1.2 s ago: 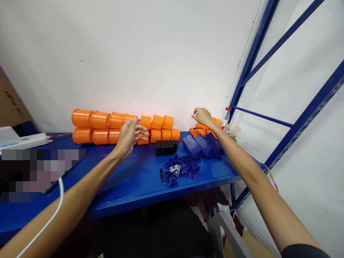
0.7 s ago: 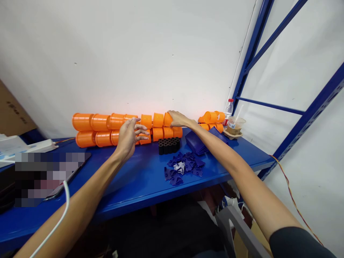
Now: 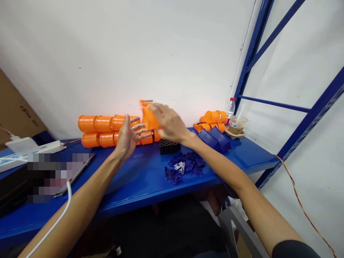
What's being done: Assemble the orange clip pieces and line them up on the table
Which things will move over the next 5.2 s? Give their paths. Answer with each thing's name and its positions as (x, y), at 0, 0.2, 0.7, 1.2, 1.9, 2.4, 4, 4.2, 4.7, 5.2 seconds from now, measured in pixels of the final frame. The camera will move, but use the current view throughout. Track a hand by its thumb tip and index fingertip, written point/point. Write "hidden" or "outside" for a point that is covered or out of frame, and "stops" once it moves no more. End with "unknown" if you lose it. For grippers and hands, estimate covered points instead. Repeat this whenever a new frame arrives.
orange cylindrical clip piece: (151, 116) (137, 140) (137, 134) (140, 138) (138, 139) (147, 151) (144, 140) (144, 139) (144, 139) (151, 153)
small black tube sleeve: hidden hidden hidden hidden (173, 136) (157, 125) (132, 119) (132, 118) (132, 117) (150, 125)
small dark blue plastic piece: hidden hidden hidden hidden hidden hidden hidden hidden (165, 152) (167, 126)
left hand: (130, 111)/(140, 117) (129, 115)/(140, 119) (123, 116)/(132, 117) (130, 114)/(139, 118) (131, 116)/(141, 118) (149, 119)/(157, 126) (134, 115)/(139, 119) (133, 114)/(139, 119) (135, 115)/(138, 120) (155, 123)/(154, 127)
right hand: (161, 124)/(146, 110) (148, 141)/(129, 135) (164, 131)/(163, 133) (178, 144)/(175, 145) (176, 135)/(178, 135) (161, 126)/(161, 125) (164, 154)/(163, 154) (169, 165)/(165, 166) (164, 150)/(165, 148) (168, 125)/(168, 120)

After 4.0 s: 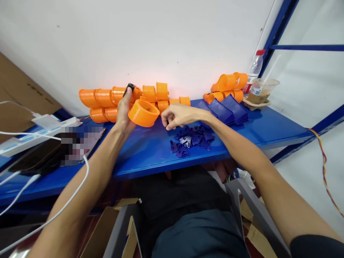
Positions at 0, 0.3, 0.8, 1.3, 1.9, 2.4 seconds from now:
orange cylindrical clip piece: (144, 112) (143, 111) (142, 111) (150, 125) (154, 126) (155, 128)
small black tube sleeve: (129, 89) (129, 88) (129, 87) (148, 94) (151, 98) (153, 99)
small dark blue plastic piece: hidden hidden (169, 125) (169, 96) (170, 94) (167, 100)
left hand: (129, 83)/(138, 90) (129, 83)/(137, 90) (129, 82)/(137, 90) (153, 92)/(155, 98) (159, 96)/(158, 101) (163, 98)/(162, 103)
right hand: (169, 128)/(167, 127) (174, 139)/(170, 140) (168, 123)/(168, 121) (170, 95)/(171, 88) (164, 92)/(173, 93) (166, 99)/(171, 101)

